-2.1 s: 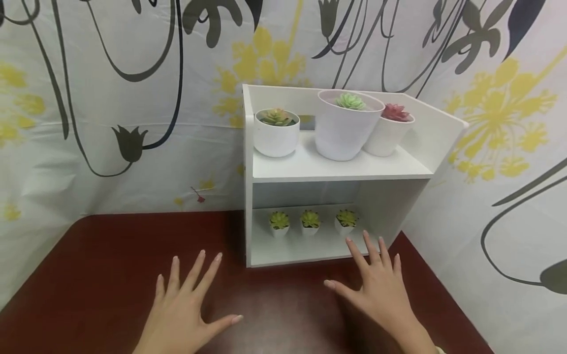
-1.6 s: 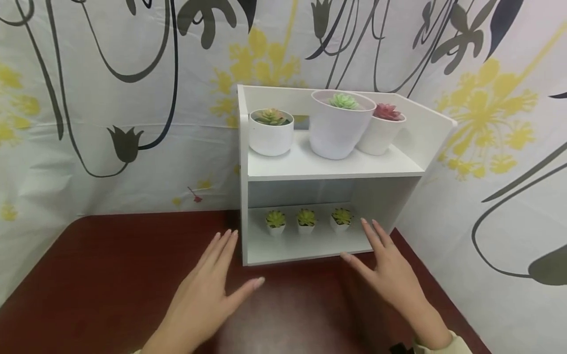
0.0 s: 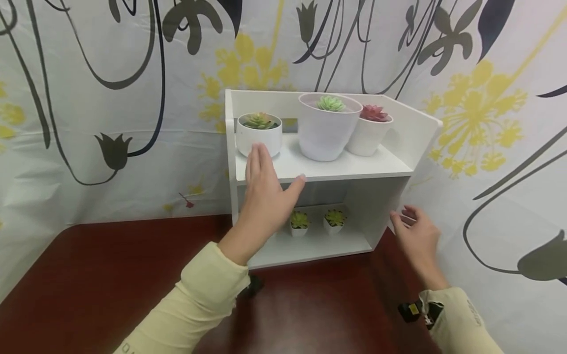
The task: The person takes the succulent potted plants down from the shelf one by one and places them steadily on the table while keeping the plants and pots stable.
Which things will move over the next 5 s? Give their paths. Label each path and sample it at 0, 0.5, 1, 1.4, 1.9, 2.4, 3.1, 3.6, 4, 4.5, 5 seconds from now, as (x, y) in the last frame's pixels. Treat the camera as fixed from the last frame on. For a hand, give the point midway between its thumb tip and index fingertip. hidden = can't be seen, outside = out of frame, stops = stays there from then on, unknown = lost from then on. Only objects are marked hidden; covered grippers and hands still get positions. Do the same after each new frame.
small round white pot with yellow-green succulent: (259, 134) (259, 134) (259, 134) (259, 134) (271, 130) (271, 130) (274, 131) (278, 133) (290, 137) (285, 165) (260, 207)
left hand: (287, 158) (282, 144) (274, 137) (273, 132) (272, 129) (269, 124) (276, 124) (281, 127) (291, 132) (287, 160) (263, 203)

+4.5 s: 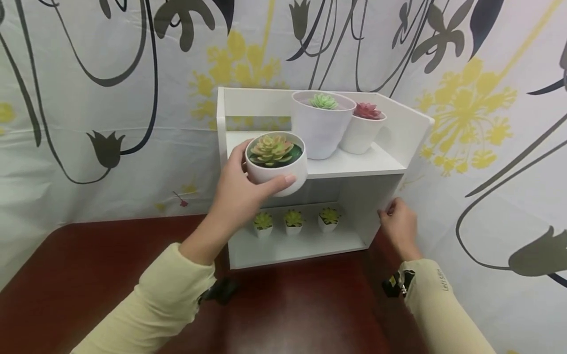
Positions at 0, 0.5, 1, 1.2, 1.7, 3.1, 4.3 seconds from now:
small round white pot with yellow-green succulent: (276, 162) (249, 204) (207, 238) (192, 248) (178, 262) (187, 257) (181, 251)
left hand: (279, 157) (254, 200) (213, 236) (197, 246) (183, 259) (190, 257) (232, 235)

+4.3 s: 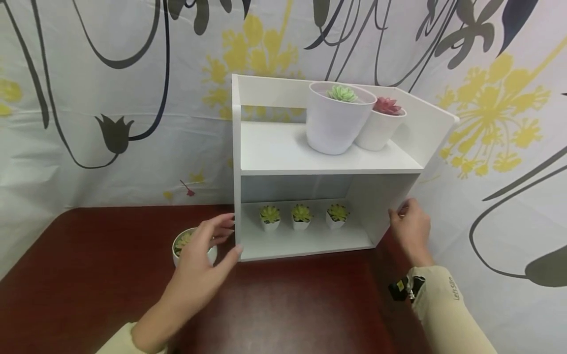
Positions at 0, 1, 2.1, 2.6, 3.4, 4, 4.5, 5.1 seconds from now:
large white pot with light green succulent: (338, 118) (338, 118) (339, 116) (340, 114) (346, 109) (347, 148) (327, 198) (280, 234)
left hand: (243, 230) (319, 153) (330, 124) (333, 118) (336, 117) (331, 157) (313, 206) (272, 242)

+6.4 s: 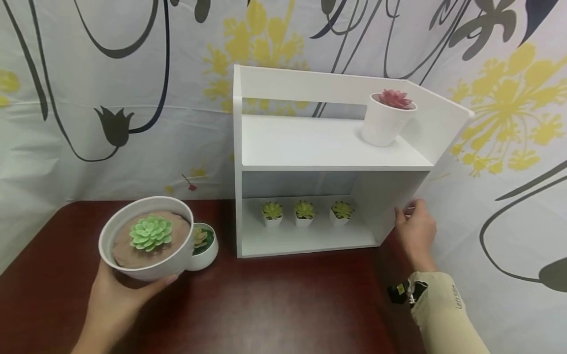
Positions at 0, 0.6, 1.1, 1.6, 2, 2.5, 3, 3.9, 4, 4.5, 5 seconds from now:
large white pot with light green succulent: (148, 239) (121, 241) (123, 243) (128, 243) stops
left hand: (155, 254) (126, 254) (127, 255) (130, 257) (131, 256) (119, 266) (128, 262) (248, 237) (259, 229) (297, 184) (340, 155)

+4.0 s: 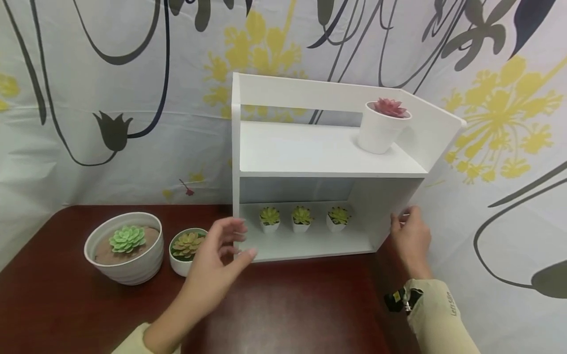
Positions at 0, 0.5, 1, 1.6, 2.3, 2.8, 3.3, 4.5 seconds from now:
left hand: (256, 234) (294, 189) (337, 161) (345, 137) (367, 132) (381, 130) (383, 128) (386, 131)

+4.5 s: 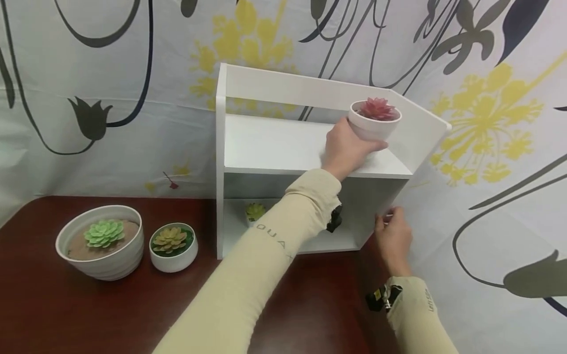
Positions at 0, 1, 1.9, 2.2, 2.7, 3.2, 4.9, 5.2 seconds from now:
white pot with red succulent: (373, 124) (376, 176) (253, 233) (215, 261) (151, 278) (61, 298) (18, 250) (18, 250)
left hand: (376, 132) (377, 184) (262, 239) (227, 263) (167, 279) (99, 294) (44, 246) (12, 268)

